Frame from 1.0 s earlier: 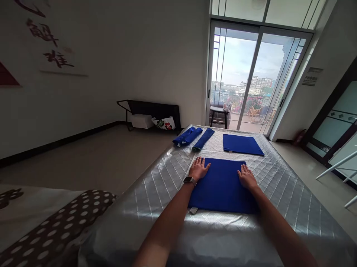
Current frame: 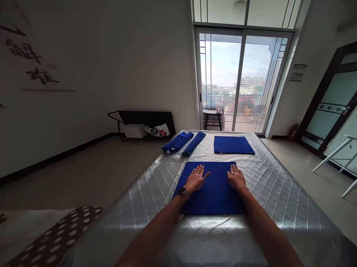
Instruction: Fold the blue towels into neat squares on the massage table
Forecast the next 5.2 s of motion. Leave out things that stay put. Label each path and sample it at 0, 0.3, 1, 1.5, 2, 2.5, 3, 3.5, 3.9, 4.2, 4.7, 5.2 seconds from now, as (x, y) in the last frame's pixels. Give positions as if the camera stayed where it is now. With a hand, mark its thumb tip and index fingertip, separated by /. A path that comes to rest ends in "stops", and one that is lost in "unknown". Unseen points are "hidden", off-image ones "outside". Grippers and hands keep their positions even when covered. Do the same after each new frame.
left hand: (208, 172)/(203, 167) (195, 173)/(189, 168) (197, 171)/(191, 166) (222, 177)/(217, 171) (193, 176)/(186, 170) (196, 172)/(188, 169) (221, 188)/(214, 178) (193, 188)/(185, 179) (194, 188)/(186, 180) (229, 194)/(226, 183) (193, 195)/(190, 184) (188, 199)/(184, 186)

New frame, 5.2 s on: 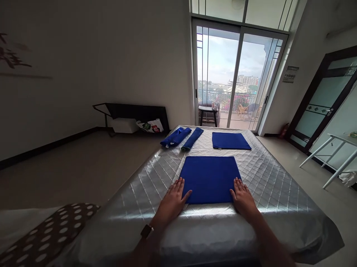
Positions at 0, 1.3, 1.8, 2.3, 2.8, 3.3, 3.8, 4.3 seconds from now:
left hand: (189, 191)/(185, 179) (189, 190)/(183, 179) (189, 190)/(184, 179) (189, 190)/(183, 179) (199, 185)/(193, 174) (217, 170)/(212, 165) (195, 170)/(189, 164) (193, 169)/(184, 165)

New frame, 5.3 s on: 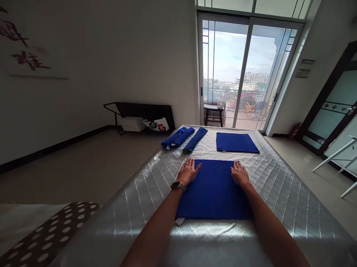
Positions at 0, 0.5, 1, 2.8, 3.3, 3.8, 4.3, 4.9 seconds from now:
right hand: (231, 167)/(234, 161) (231, 167)/(234, 161) (231, 168)/(234, 161) (232, 172)/(235, 165) (235, 175)/(238, 167) (233, 181)/(236, 172) (233, 181)/(236, 172) (234, 190)/(237, 179)

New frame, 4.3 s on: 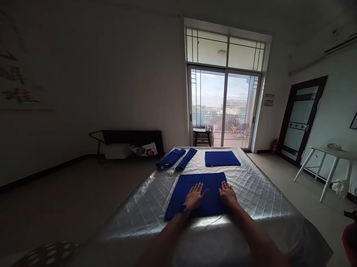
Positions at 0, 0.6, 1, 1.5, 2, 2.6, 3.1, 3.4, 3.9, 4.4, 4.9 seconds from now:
left hand: (201, 193)/(199, 186) (187, 196)/(181, 189) (208, 194)/(203, 186) (201, 203)/(198, 194) (186, 208)/(178, 199) (190, 204)/(182, 197) (205, 207)/(202, 197) (179, 211)/(172, 201) (182, 208)/(173, 200) (183, 205)/(180, 196) (217, 188)/(215, 181)
right hand: (219, 189)/(222, 182) (220, 195)/(223, 187) (220, 198)/(222, 189) (219, 198)/(222, 189) (220, 204)/(223, 194) (219, 204)/(223, 195) (220, 205)/(223, 195) (221, 205)/(223, 195) (217, 184)/(221, 178) stops

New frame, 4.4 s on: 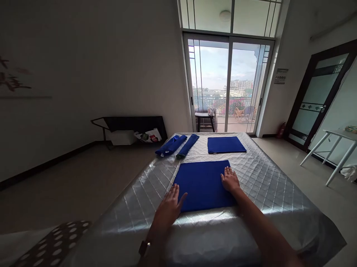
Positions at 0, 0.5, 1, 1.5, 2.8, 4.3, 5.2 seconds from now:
left hand: (185, 194)/(182, 185) (221, 176)/(219, 168) (190, 174)/(183, 170) (189, 175)/(182, 170) (216, 167)/(215, 162) (189, 167)/(184, 161) (173, 208)/(177, 205)
right hand: (221, 173)/(225, 167) (222, 174)/(225, 167) (222, 173)/(225, 167) (220, 165)/(223, 160) (221, 165)/(224, 160) (220, 171)/(224, 165) (224, 178)/(224, 179)

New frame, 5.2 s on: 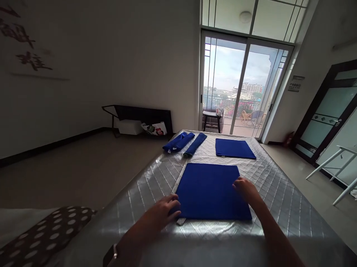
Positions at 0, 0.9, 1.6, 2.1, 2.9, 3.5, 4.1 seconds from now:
blue square towel with white tag: (212, 189) (212, 188) (213, 180) (237, 218) (241, 124) (232, 147) (232, 148)
left hand: (178, 212)/(181, 208) (176, 218)/(177, 217) (170, 198)/(175, 193) (164, 176)/(172, 175) (216, 120)/(219, 122) (215, 154)/(218, 155) (206, 150)/(205, 149)
right hand: (234, 186)/(233, 187) (247, 205)/(243, 207) (255, 194)/(248, 191) (320, 180)/(316, 166) (266, 123)/(263, 122) (254, 157)/(251, 156) (255, 155)/(253, 156)

